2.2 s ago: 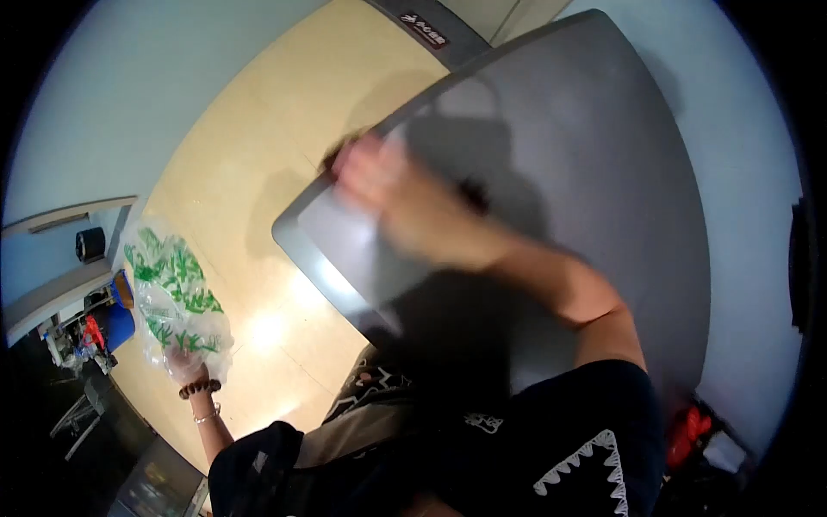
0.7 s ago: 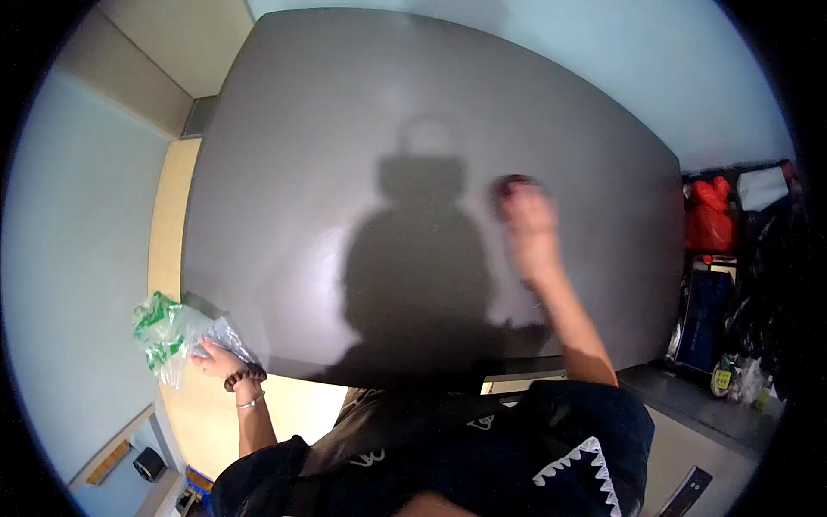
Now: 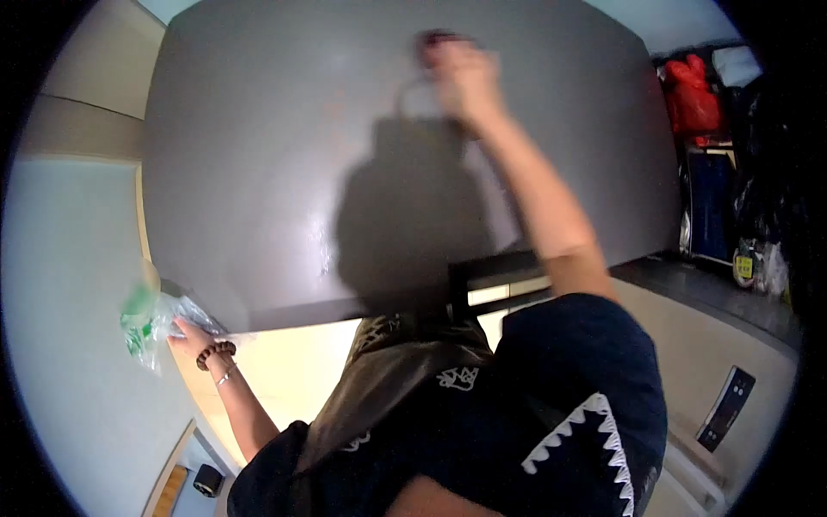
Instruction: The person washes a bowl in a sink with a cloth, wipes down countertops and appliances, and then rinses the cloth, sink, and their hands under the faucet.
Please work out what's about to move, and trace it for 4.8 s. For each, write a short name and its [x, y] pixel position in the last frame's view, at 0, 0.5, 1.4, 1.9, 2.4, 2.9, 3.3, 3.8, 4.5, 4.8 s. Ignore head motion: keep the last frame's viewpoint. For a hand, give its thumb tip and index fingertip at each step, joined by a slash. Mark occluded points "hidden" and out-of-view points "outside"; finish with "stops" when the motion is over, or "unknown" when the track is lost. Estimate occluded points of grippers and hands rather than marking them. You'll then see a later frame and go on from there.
dark maroon cloth: [442, 49] [379, 162] [494, 90] [590, 130] [280, 107] [459, 169] [498, 195] [518, 226] [538, 262] [585, 245]
clear plastic bag with green print: [162, 326] [160, 316] [214, 307] [207, 302] [197, 314] [186, 240] [173, 221] [204, 221] [253, 183] [261, 181]
left hand: [173, 317]/[169, 333] [173, 315]/[168, 334] [213, 320]/[206, 323] [184, 324]/[196, 314] [171, 302]/[179, 298] [161, 253]/[171, 248] [168, 238]/[169, 231] [245, 194]/[219, 182] [319, 178]/[296, 158] [325, 177]/[301, 157]
right hand: [444, 74]/[440, 56] [363, 208]/[369, 185] [494, 115]/[487, 101] [578, 139]/[582, 125] [284, 128]/[287, 115] [428, 191]/[447, 173] [486, 213]/[494, 207] [585, 240]/[585, 234] [556, 254]/[565, 250] [566, 249]/[582, 241]

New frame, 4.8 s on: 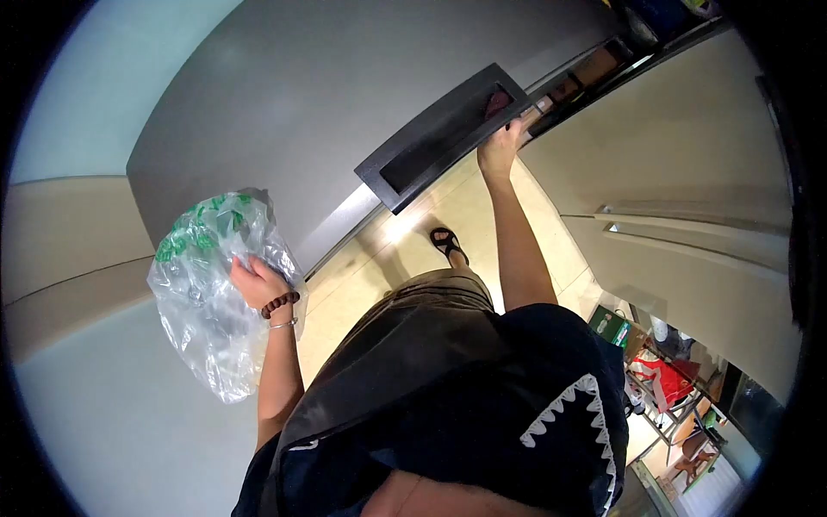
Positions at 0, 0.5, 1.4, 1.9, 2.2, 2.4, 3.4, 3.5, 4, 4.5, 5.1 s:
dark maroon cloth: [500, 106] [463, 161] [406, 310] [442, 178] [334, 280] [393, 233] [412, 212] [397, 203] [464, 165] [561, 74] [481, 150]
clear plastic bag with green print: [222, 287] [221, 287] [183, 347] [217, 268] [224, 268] [243, 268] [201, 261] [205, 264] [200, 266] [210, 238] [294, 143]
left hand: [253, 255]/[236, 256] [253, 259]/[237, 258] [186, 356]/[173, 352] [264, 278]/[255, 252] [252, 284]/[240, 259] [263, 283]/[254, 260] [229, 302]/[224, 283] [234, 304]/[229, 284] [241, 307]/[236, 293] [271, 271]/[266, 253] [308, 165]/[290, 145]
right hand: [489, 126]/[492, 107] [445, 152]/[455, 137] [406, 306]/[404, 299] [426, 180]/[429, 170] [337, 268]/[340, 263] [383, 235]/[383, 231] [400, 216]/[394, 215] [374, 226]/[378, 226] [461, 157]/[453, 154] [554, 77]/[554, 73] [496, 136]/[482, 136]

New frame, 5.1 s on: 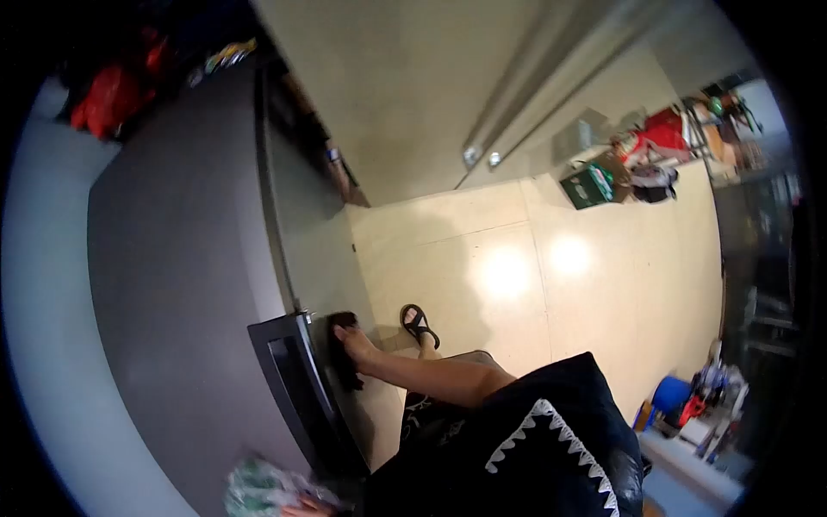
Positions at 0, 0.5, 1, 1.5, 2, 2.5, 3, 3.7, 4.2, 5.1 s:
dark maroon cloth: [344, 346] [551, 363] [621, 409] [661, 434] [693, 377] hidden hidden [730, 326] [736, 288] [737, 220]
clear plastic bag with green print: [271, 489] [581, 343] [655, 360] [664, 403] [710, 325] [723, 308] [735, 301] [731, 271] [753, 260] [734, 211]
left hand: [292, 487]/[271, 493] [553, 420]/[532, 389] [631, 398]/[636, 382] [643, 418]/[663, 401] [710, 314]/[708, 325] [720, 318]/[719, 316] [729, 304]/[731, 292] [731, 264]/[732, 260] [756, 260]/[749, 255] [733, 214]/[730, 194]
right hand: [335, 326]/[330, 332] [556, 352]/[549, 328] [647, 385]/[643, 375] [663, 429]/[663, 415] [691, 371]/[692, 365] [722, 313]/[720, 311] [740, 304]/[738, 300] [732, 319]/[731, 320] [714, 323]/[713, 327] [735, 217]/[732, 204]

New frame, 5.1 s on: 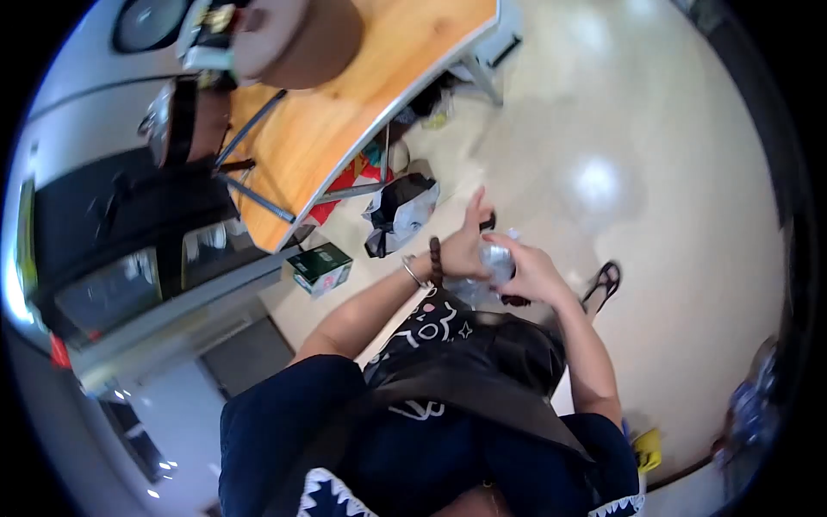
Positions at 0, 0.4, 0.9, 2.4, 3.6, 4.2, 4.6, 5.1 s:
dark maroon cloth: [516, 297] [501, 234] [507, 217] [519, 270] hidden hidden hidden [505, 244]
clear plastic bag with green print: [491, 265] [487, 214] [493, 199] [535, 238] hidden hidden hidden hidden
red plastic bag: [356, 112] [356, 112] [360, 102] [456, 197] [480, 248] [464, 247] [451, 181] [394, 222]
left hand: [491, 275]/[482, 189] [372, 130]/[347, 121] [354, 115]/[344, 113] [436, 199]/[431, 194] [441, 316]/[443, 326] [432, 253]/[439, 226] [429, 204]/[453, 171] [422, 240]/[449, 223]
right hand: [500, 289]/[487, 233] [499, 224]/[504, 208] [505, 208]/[508, 195] [530, 251]/[547, 248] [486, 232]/[492, 217] [439, 249]/[442, 231] [464, 214]/[472, 198] [507, 228]/[519, 216]

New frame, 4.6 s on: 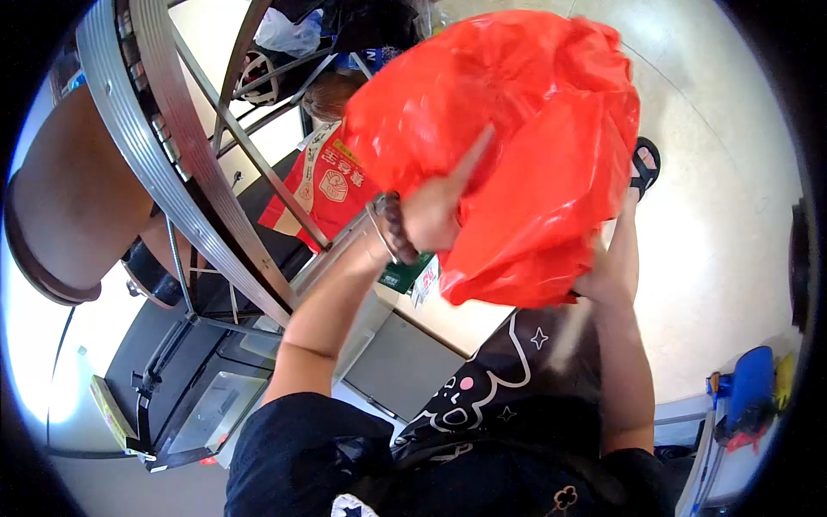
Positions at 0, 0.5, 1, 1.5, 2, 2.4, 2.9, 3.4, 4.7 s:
dark maroon cloth: hidden [638, 217] [672, 228] [697, 238] [693, 290] [686, 329] hidden hidden hidden
red plastic bag: [504, 149] [444, 260] [451, 187] [318, 129] [299, 117] [312, 102] hidden hidden hidden
left hand: [478, 239]/[494, 143] [484, 344]/[531, 281] [457, 196]/[458, 158] [317, 130]/[312, 112] [299, 115]/[299, 109] [344, 106]/[338, 105] unknown
right hand: [558, 243]/[562, 197] [635, 191]/[642, 151] [476, 274]/[461, 238] [699, 235]/[697, 212] [700, 283]/[696, 271] [696, 320]/[694, 309] [574, 463]/[571, 462] [618, 461]/[615, 457] unknown

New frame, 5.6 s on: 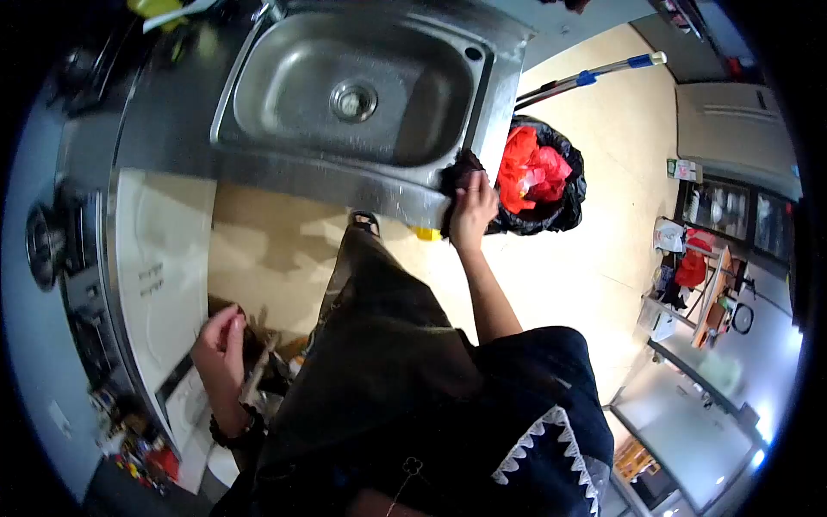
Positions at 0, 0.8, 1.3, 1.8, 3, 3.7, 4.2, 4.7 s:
dark maroon cloth: [460, 184] [412, 6] outside [481, 57] [240, 12] [184, 83] [332, 169] [311, 166]
dark bowl with white rice paddle: hidden outside outside outside [146, 39] [178, 4] [208, 1] outside
left hand: [234, 323]/[231, 311] [195, 102]/[200, 97] [223, 59]/[229, 54] [219, 42]/[226, 23] [136, 64]/[146, 52] [172, 20]/[185, 11] [198, 10]/[213, 17] [258, 33]/[265, 5]
right hand: [462, 189]/[479, 171] outside/[417, 0] [305, 8]/outside [479, 60]/[483, 51] [233, 22]/[247, 7] [161, 107]/[164, 89] [327, 175]/[324, 158] [302, 147]/[312, 141]

